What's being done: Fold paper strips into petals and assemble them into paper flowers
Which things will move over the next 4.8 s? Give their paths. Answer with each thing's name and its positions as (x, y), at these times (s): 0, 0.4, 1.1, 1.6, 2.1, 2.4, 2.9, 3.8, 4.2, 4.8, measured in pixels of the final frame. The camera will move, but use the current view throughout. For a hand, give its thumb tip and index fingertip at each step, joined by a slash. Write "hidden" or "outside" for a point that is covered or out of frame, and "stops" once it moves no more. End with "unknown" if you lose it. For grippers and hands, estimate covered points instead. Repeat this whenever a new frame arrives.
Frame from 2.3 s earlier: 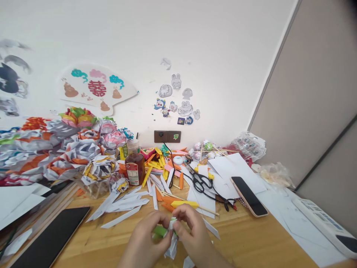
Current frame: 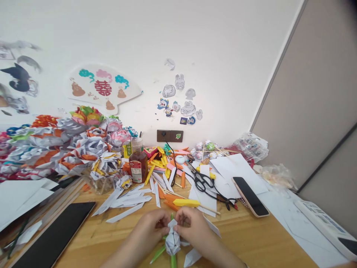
white paper flower with green leaves: (172, 240) (170, 245) (168, 238) (169, 239) (170, 220) (175, 213) (173, 225) (172, 231) (171, 233) (176, 230)
left hand: (167, 233)/(168, 232) (166, 234)/(169, 239) (172, 218)/(165, 225) (173, 218)/(165, 225) (168, 209)/(165, 213) (169, 214)/(163, 213) (167, 220)/(166, 223) (169, 220)/(175, 220) (169, 225)/(177, 222) (174, 223)/(173, 223)
right hand: (176, 231)/(174, 225) (175, 234)/(171, 233) (172, 230)/(163, 236) (178, 233)/(159, 236) (189, 211)/(178, 205) (186, 205)/(179, 203) (178, 218)/(177, 213) (178, 217)/(178, 219) (176, 221)/(178, 222) (175, 222)/(177, 219)

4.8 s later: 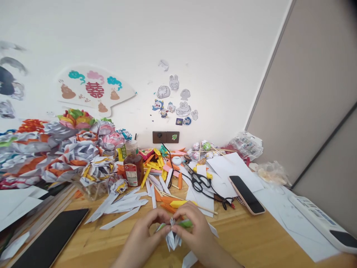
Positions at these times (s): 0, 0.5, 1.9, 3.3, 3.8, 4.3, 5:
white paper flower with green leaves: (173, 234) (173, 233) (173, 249) (172, 246) (172, 243) (171, 247) (170, 244)
left hand: (171, 226)/(170, 227) (171, 226)/(171, 225) (176, 232)/(166, 236) (177, 239)/(168, 233) (170, 232)/(168, 238) (168, 236)/(166, 243) (171, 221)/(164, 229)
right hand: (172, 225)/(173, 223) (173, 226)/(177, 225) (171, 238)/(175, 230) (174, 237)/(173, 230) (175, 232)/(174, 231) (175, 236)/(172, 237) (173, 232)/(170, 241)

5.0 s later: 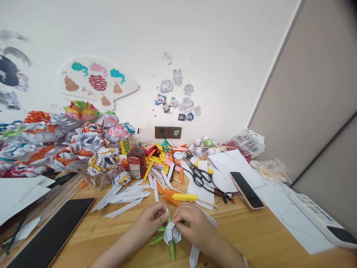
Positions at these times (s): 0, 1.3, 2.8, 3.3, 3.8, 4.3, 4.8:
white paper flower with green leaves: (171, 232) (172, 229) (167, 209) (165, 204) (160, 199) (163, 203) (166, 205)
thin wooden skewer: (197, 200) (197, 200) (197, 200) (197, 200) (195, 197) (193, 194) (191, 187)
left hand: (173, 212)/(165, 219) (171, 209)/(165, 215) (165, 198)/(164, 197) unknown
right hand: (174, 222)/(172, 230) (171, 232)/(166, 226) (175, 203)/(175, 205) (173, 207)/(171, 209) unknown

